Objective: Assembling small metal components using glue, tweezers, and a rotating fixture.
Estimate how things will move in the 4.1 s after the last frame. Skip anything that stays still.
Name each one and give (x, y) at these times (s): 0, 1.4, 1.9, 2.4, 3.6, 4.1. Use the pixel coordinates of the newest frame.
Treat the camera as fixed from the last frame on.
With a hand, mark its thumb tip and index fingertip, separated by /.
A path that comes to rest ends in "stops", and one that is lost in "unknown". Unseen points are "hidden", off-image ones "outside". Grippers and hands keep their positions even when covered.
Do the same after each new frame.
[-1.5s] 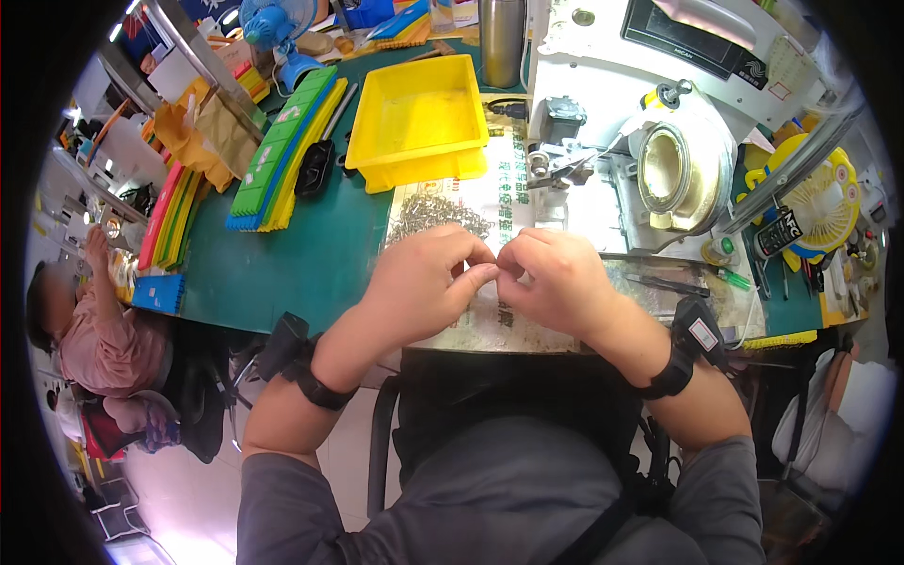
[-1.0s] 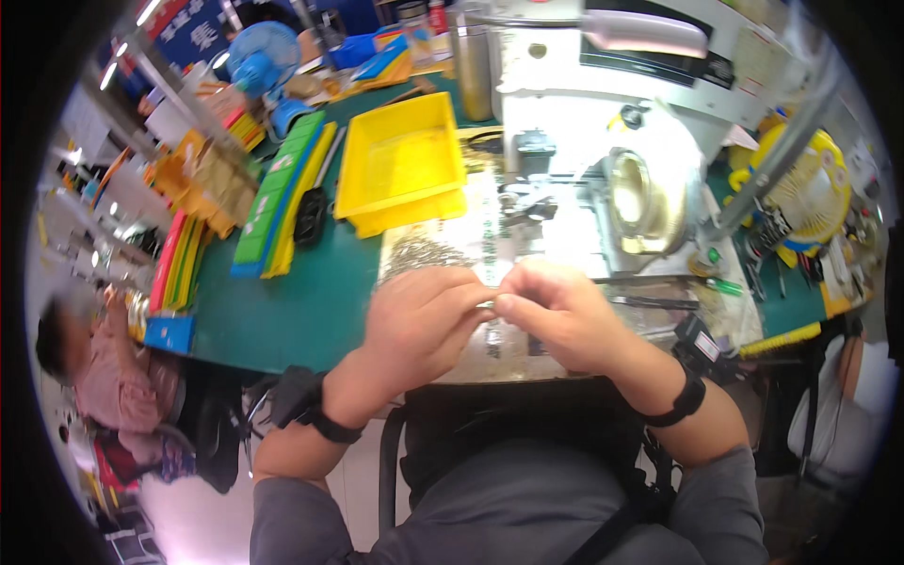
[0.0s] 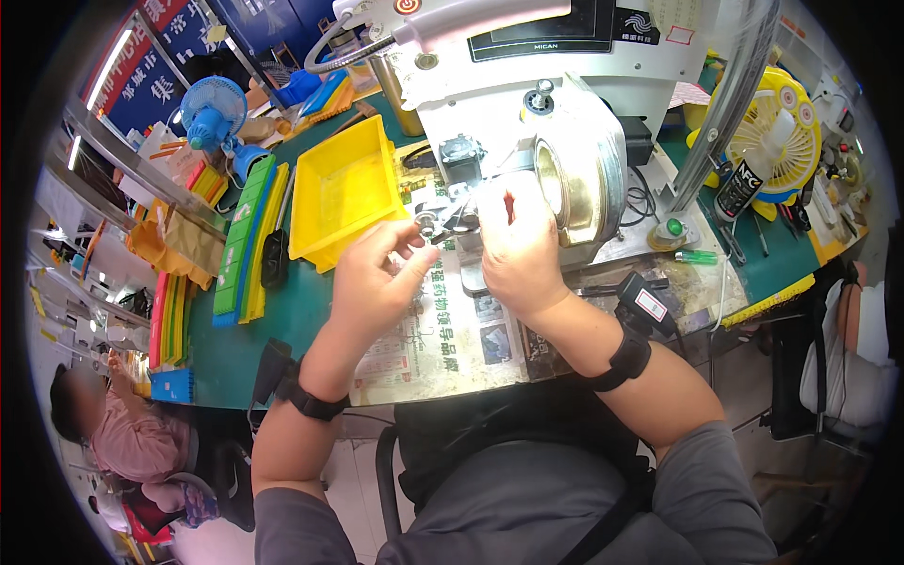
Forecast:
left hand: (429, 249)/(424, 234) (437, 256)/(429, 255) (466, 283)/(474, 270) (441, 315)/(447, 310) (369, 252)/(374, 245) (414, 264)/(418, 247)
right hand: (485, 209)/(479, 198) (490, 240)/(487, 232) (679, 241)/(663, 238) (648, 119)/(606, 113) (702, 210)/(679, 203) (632, 282)/(618, 269)

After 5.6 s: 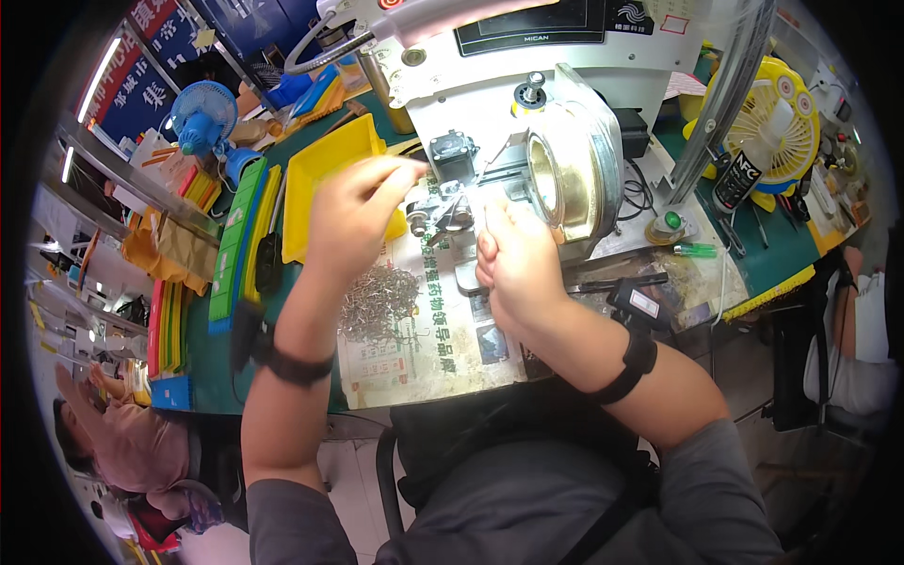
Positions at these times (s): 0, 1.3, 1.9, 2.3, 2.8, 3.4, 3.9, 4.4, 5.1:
thin wooden-handled brush: (513, 322) (513, 322) (513, 322) (513, 322) (530, 307) (598, 275) (599, 287) (609, 257) (624, 278)
left hand: (400, 177)/(405, 169) (468, 340)/(480, 315) (452, 180)/(450, 173) (470, 295)/(485, 281) (462, 296)/(474, 287) (463, 292)/(469, 287) (462, 291)/(467, 286) (456, 295)/(464, 285) (452, 297)/(463, 287)
right hand: (484, 202)/(481, 219) (483, 235)/(488, 255) (485, 207)/(482, 222) (531, 300)/(526, 281) (527, 300)/(511, 284) (571, 265)/(562, 245) (577, 285)/(570, 267) (662, 224)/(637, 238) (692, 253)/(652, 257)

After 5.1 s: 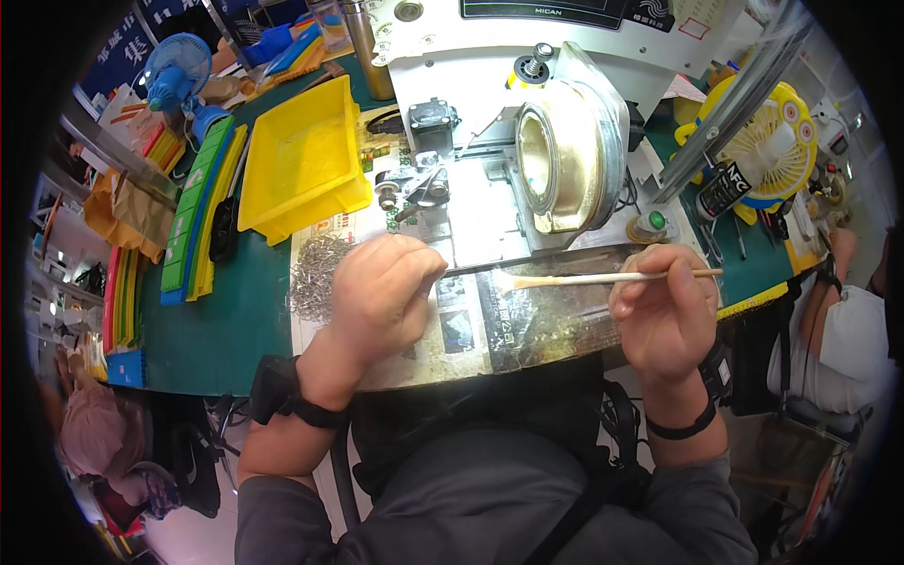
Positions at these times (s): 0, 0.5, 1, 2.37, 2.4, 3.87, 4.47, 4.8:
thin wooden-handled brush: (614, 277) (574, 277) (527, 283) (513, 294) (496, 291) (481, 303) stops
left hand: (422, 278)/(435, 268) (431, 268)/(436, 267) (427, 272)/(437, 265) (425, 280)/(437, 270) (424, 281)/(437, 270) (309, 194)/(312, 187) (375, 234)/(374, 231) (378, 233)/(363, 212)
right hand: (687, 260)/(645, 259) (582, 290)/(575, 269) (524, 295)/(514, 265) (513, 303)/(504, 269) (501, 307)/(492, 270) (620, 255)/(646, 207) (626, 249)/(641, 212) (627, 250)/(642, 214)

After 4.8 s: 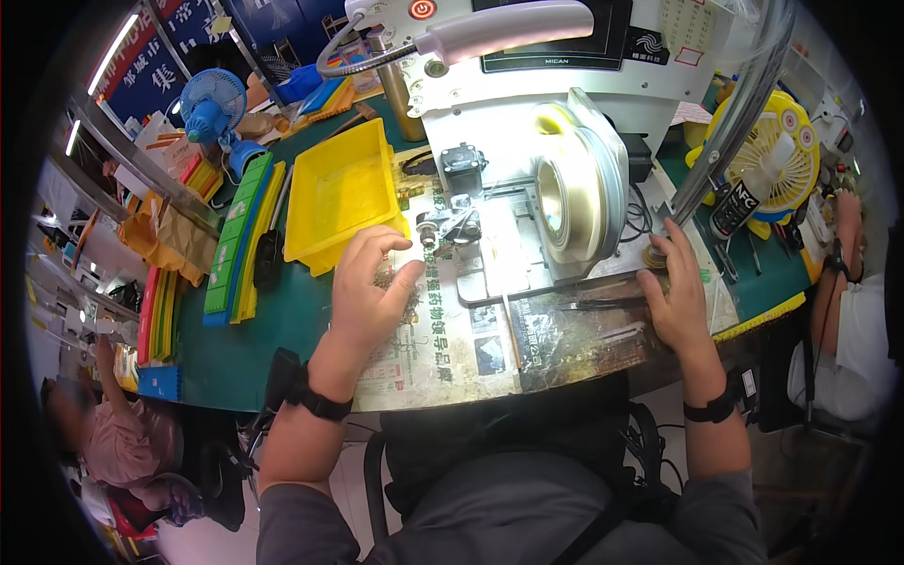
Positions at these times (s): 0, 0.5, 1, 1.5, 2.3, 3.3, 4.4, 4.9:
dark metal tweezers: (600, 305) (600, 305) (600, 305) (600, 305) (600, 305) (594, 306) (509, 259) (494, 226)
left hand: (416, 267)/(403, 247) (413, 265)/(404, 249) (414, 264)/(404, 252) (411, 264)/(403, 252) (410, 265)/(402, 252) (400, 242)/(413, 213) (438, 263)/(447, 261) (451, 277)/(454, 272)
right hand: (644, 275)/(657, 239) (646, 272)/(657, 238) (647, 271)/(657, 239) (647, 271)/(657, 238) (647, 271)/(657, 239) (625, 315)/(625, 299) (515, 250)/(489, 285) (497, 228)/(487, 270)

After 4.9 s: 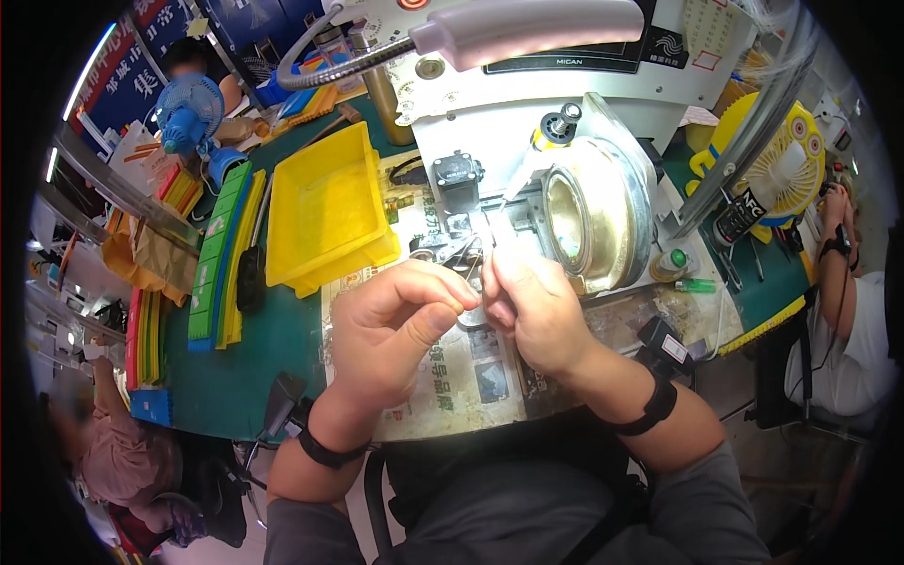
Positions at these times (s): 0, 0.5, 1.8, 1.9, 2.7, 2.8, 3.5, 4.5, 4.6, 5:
dark metal tweezers: (497, 251) (495, 249) hidden hidden hidden hidden hidden (607, 332) stops
translucent glue bottle with teal nozzle: (781, 169) (781, 169) (781, 169) (781, 169) (781, 169) (781, 169) (781, 169) (701, 291) (673, 283) (661, 272)
left hand: (451, 313)/(455, 306) (453, 378)/(449, 379) (427, 283)/(413, 291) (408, 299)/(406, 287) (500, 309)/(497, 303) (502, 310)/(498, 304) (486, 309)/(483, 302) (515, 305)/(508, 298) stops
right hand: (499, 252)/(489, 297) (510, 264)/(503, 311) (494, 225)/(492, 246) (499, 284)/(494, 301) (534, 311)/(532, 298) (534, 312)/(531, 297) (587, 354)/(588, 329) (703, 312)/(717, 250) (664, 303)/(683, 244) (652, 289)/(668, 235)

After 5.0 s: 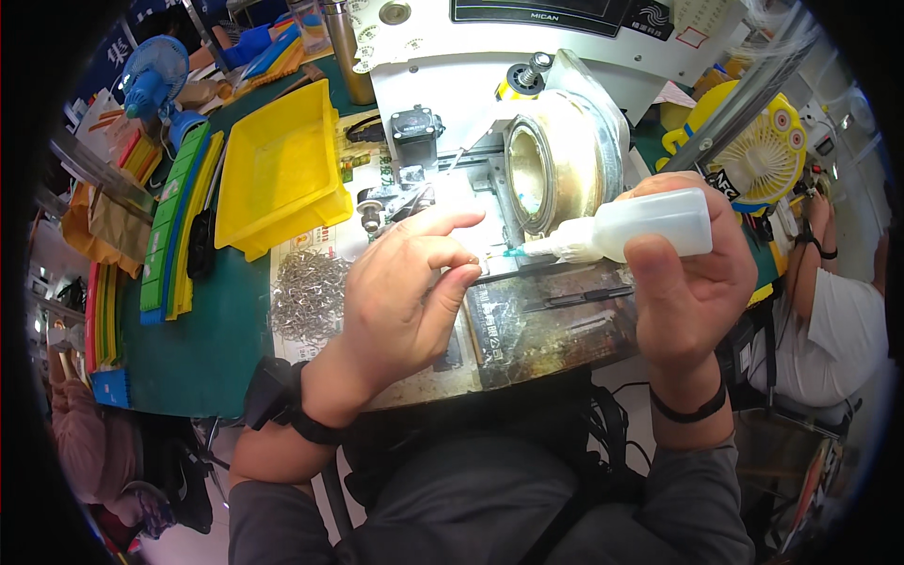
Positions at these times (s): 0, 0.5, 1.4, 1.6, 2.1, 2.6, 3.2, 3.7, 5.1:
small metal component: (484, 258) (491, 264) hidden hidden hidden hidden (484, 260) (489, 276) hidden
translucent glue bottle with teal nozzle: (636, 229) (780, 240) (758, 157) stops
slim dark utility knife: (592, 294) (592, 294) (592, 294) (592, 294) (607, 291) (687, 299) (620, 247) (598, 259) hidden
left hand: (469, 267)/(465, 256) (477, 267)/(473, 257) (444, 264)/(439, 259) (451, 262)/(448, 255) (463, 266)/(459, 258) (467, 266)/(466, 259) (468, 273)/(473, 260) (476, 281)/(481, 271) (609, 300)/(610, 281)
right hand: (624, 247)/(643, 192) (807, 255)/(813, 201) (805, 143)/(796, 146) (660, 278)/(660, 265) (652, 299)/(659, 287) (718, 284)/(683, 263) (630, 243)/(609, 227) (599, 260)/(577, 240) (623, 306)/(634, 298)

